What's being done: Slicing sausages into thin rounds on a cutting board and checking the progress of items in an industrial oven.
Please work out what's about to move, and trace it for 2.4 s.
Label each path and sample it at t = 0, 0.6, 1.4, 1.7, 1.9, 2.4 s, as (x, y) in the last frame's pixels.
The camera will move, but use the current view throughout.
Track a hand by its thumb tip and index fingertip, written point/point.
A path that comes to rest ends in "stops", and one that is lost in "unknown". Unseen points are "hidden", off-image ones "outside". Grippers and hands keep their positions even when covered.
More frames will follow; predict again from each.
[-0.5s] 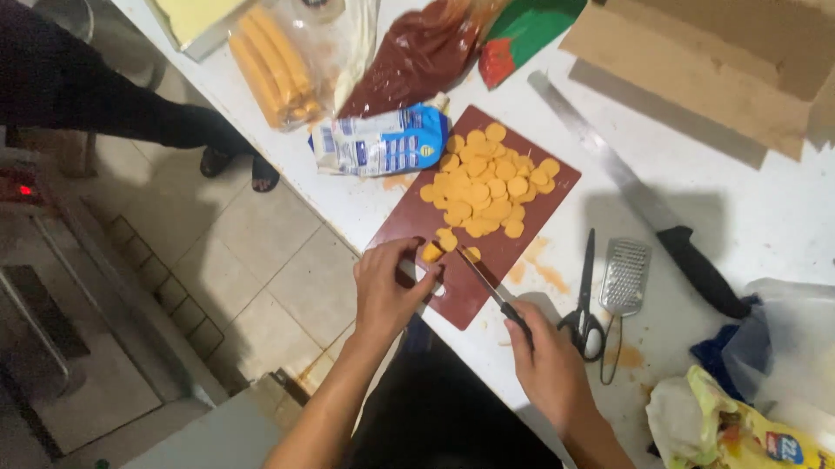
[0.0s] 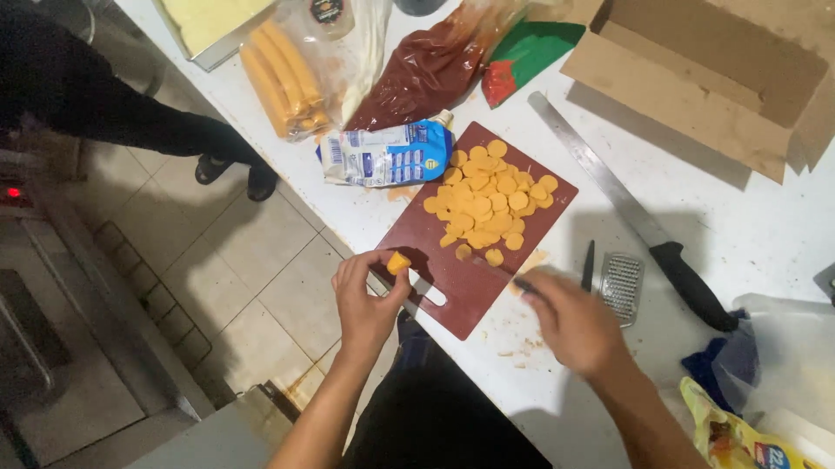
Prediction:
small black-handled knife: (509, 276) (536, 258) (464, 279) (457, 280) stops
orange sausage end piece: (398, 263) (421, 267) (440, 259) stops
left hand: (404, 271)/(394, 259) (429, 276)/(420, 268) (439, 265)/(434, 262) stops
right hand: (526, 298)/(518, 283) (565, 275)/(556, 272) (494, 312)/(474, 284) (493, 315)/(469, 288) (489, 310)/(466, 286) (498, 314)/(465, 286)

